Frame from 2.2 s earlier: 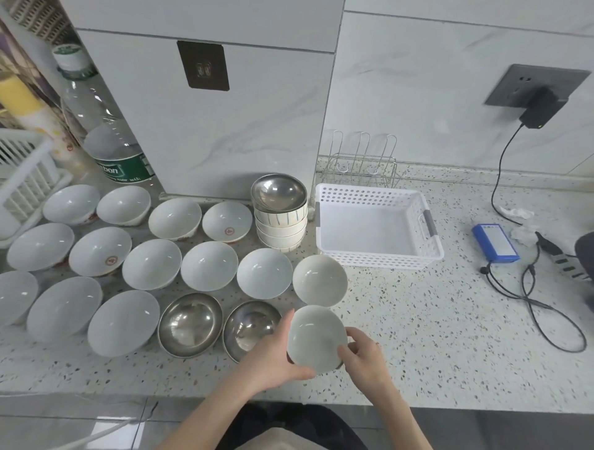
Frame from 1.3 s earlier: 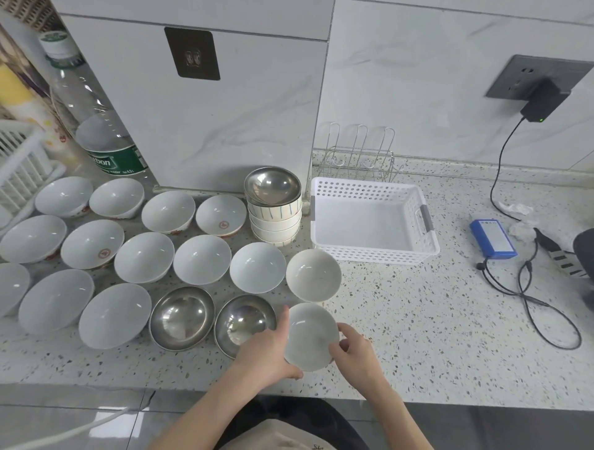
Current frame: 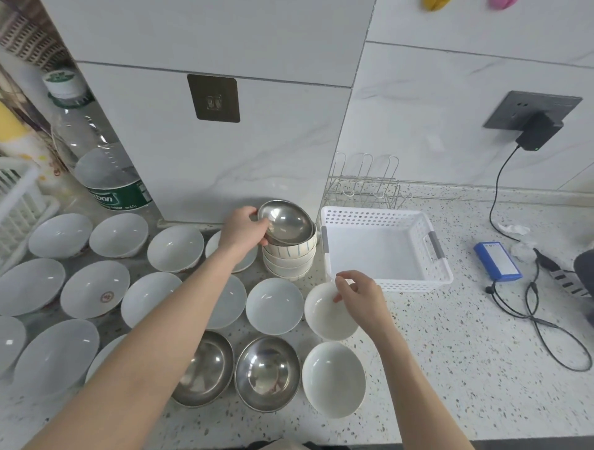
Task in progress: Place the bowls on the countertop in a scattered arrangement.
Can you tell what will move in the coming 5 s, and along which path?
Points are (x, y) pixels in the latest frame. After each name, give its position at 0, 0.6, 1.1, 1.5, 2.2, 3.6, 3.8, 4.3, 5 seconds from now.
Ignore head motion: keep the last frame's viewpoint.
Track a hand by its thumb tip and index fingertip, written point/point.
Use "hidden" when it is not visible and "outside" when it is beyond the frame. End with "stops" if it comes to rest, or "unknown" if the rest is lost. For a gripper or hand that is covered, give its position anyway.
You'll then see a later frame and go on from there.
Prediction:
small steel bowl: (285, 223) (228, 229) (223, 242) (279, 272) (344, 299) (414, 384) (407, 384) (397, 374) (397, 374)
cream striped bowl: (291, 249) (288, 236) (305, 220) (413, 290) (391, 314) stops
off-white deep bowl: (290, 262) (290, 262) (290, 262) (290, 262) (290, 262) (290, 262) (290, 262) (290, 262) (289, 241)
left hand: (266, 216)/(264, 213) (209, 235)/(208, 230) (202, 256)/(206, 253) (259, 279)/(261, 272) (322, 309)/(316, 297) (388, 374)/(366, 349) (383, 368)/(361, 351) (367, 349)/(357, 361) (275, 252)/(257, 241)
right hand: (338, 277)/(335, 276) (308, 243)/(312, 242) (330, 242)/(321, 232) (431, 321)/(425, 299) (411, 328)/(402, 305) (438, 379)/(423, 356) (431, 380)/(415, 356) (419, 368)/(411, 348) (336, 261)/(332, 255)

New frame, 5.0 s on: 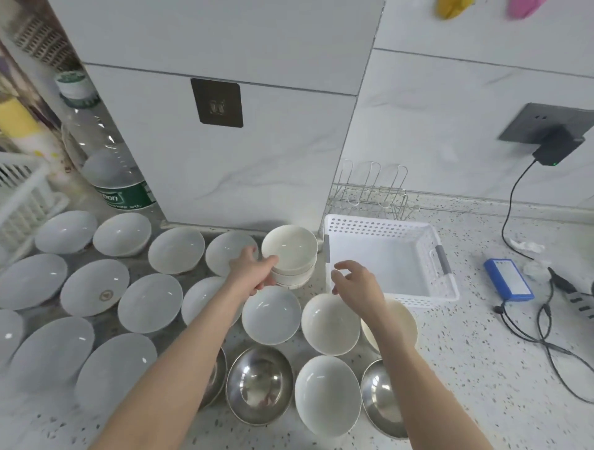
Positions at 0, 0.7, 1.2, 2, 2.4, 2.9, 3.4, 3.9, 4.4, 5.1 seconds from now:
off-white deep bowl: (290, 249) (290, 248) (260, 242) (210, 241) (270, 252) (398, 280) (429, 299) (427, 303) (415, 301) (477, 337)
off-white deep bowl with inner marking: (292, 276) (292, 276) (292, 276) (311, 244) (376, 266) (472, 307) (458, 335) (446, 331) stops
left hand: (274, 259)/(257, 247) (269, 255)/(278, 239) (232, 250)/(245, 227) (193, 264)/(199, 246) (253, 270)/(251, 263) (388, 316)/(368, 302) (426, 336)/(394, 314) (430, 346)/(388, 317) (397, 324)/(396, 304) (433, 348)/(450, 308)
right hand: (335, 272)/(332, 265) (335, 282)/(330, 274) (315, 260)/(322, 258) (325, 270)/(323, 262) (388, 296)/(386, 282) (487, 339)/(483, 313) (479, 359)/(472, 328) (467, 352)/(461, 322) (462, 345)/(459, 326) (505, 336)/(487, 327)

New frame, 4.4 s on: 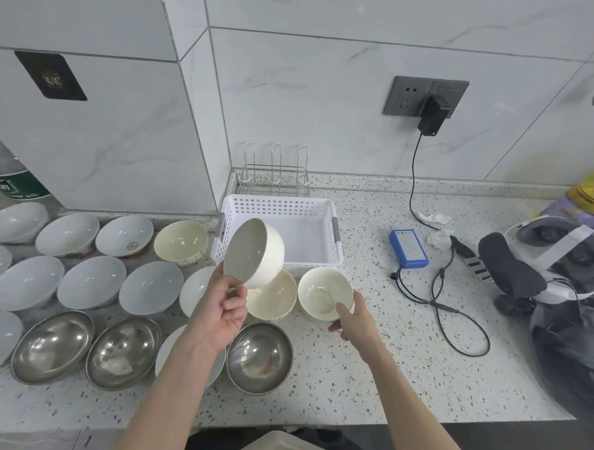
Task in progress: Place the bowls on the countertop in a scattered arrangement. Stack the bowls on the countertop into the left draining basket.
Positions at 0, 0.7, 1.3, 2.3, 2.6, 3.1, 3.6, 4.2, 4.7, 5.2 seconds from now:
off-white deep bowl: (253, 253) (313, 284) (354, 342) (336, 357) (334, 353) (334, 353) hidden hidden hidden hidden
left hand: (245, 279)/(239, 259) (283, 301)/(293, 260) (335, 352)/(336, 313) (308, 361)/(303, 314) (269, 328)/(275, 324) outside/(1, 340) outside outside outside outside
right hand: (340, 305)/(346, 290) (353, 286)/(340, 279) (383, 351)/(369, 339) (357, 355)/(351, 347) (367, 317)/(376, 307) (113, 317)/(122, 303) outside outside outside outside

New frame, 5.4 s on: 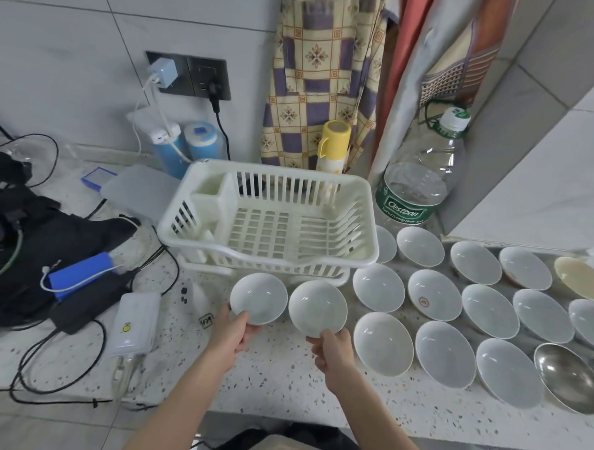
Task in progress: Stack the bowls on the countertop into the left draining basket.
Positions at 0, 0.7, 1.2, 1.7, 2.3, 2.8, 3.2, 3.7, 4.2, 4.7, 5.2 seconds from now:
white bowl with red pattern: (259, 298) (240, 261) (221, 217) (221, 190) (228, 188) (231, 185) (236, 190) (255, 196) (253, 206) stops
white ceramic bowl: (317, 308) (343, 273) (298, 204) (268, 207) (267, 206) (263, 209) (263, 211) (256, 224) stops
left hand: (244, 321)/(242, 303) (214, 281)/(223, 262) (202, 238)/(207, 230) (206, 208)/(210, 202) (213, 207)/(217, 201) (218, 203)/(226, 197) (221, 207)/(227, 201) (238, 205)/(237, 196) (238, 216)/(238, 222) (235, 225)/(237, 222) (237, 224)/(240, 222)
right hand: (324, 342)/(324, 327) (359, 307)/(355, 304) (320, 216)/(313, 216) (285, 219)/(280, 219) (284, 217)/(277, 212) (281, 220)/(274, 220) (279, 212)/(274, 219) (279, 204)/(274, 203) (278, 208)/(275, 213) stops

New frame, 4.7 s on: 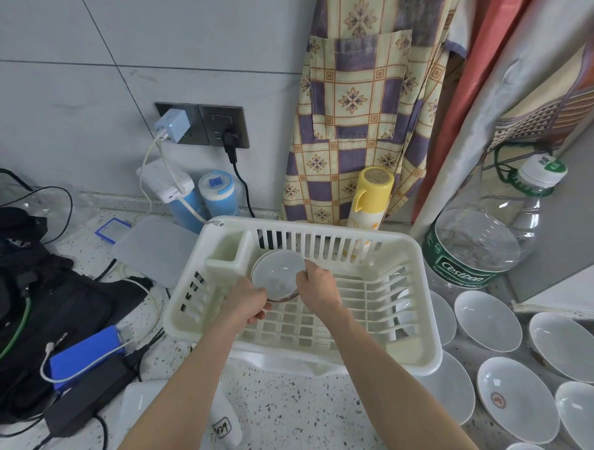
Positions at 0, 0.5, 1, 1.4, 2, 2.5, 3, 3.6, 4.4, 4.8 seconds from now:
white bowl with ivory rim: outside outside outside outside outside outside outside outside (294, 333) (219, 293)
white porcelain bowl: (525, 446) (525, 446) (525, 446) (525, 446) (525, 446) (525, 446) (525, 446) outside (461, 336) (345, 258)
left hand: (255, 295)/(257, 287) (257, 294)/(261, 288) (258, 286)/(261, 280) (264, 282)/(262, 281) (312, 368)/(319, 382) outside outside outside (276, 371)/(285, 361) (197, 323)/(208, 312)
right hand: (307, 274)/(306, 279) (303, 272)/(306, 276) (293, 267)/(296, 271) (298, 272)/(307, 265) (388, 342)/(383, 323) outside outside outside (488, 413)/(501, 427) (361, 294)/(354, 289)

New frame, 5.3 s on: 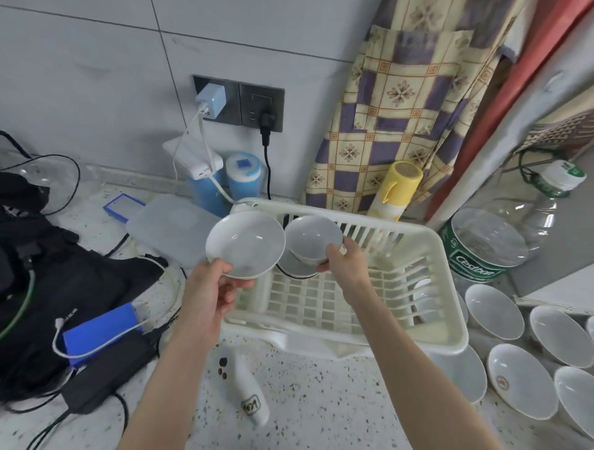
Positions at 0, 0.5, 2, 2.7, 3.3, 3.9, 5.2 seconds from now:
white bowl with ivory rim: (245, 244) (243, 239) (304, 242) (303, 247) stops
white porcelain bowl: (314, 238) (304, 248) (301, 267) stops
left hand: (227, 266)/(235, 254) (228, 259)/(237, 250) (281, 248)/(285, 250) (273, 259)/(274, 263) (284, 257)/(285, 259) (276, 255)/(277, 249) (444, 388)/(433, 378)
right hand: (331, 247)/(333, 235) (325, 254)/(321, 244) (334, 250)/(325, 244) (330, 251)/(327, 249) (331, 251)/(326, 265) (338, 259)/(329, 267) (527, 403)/(516, 402)

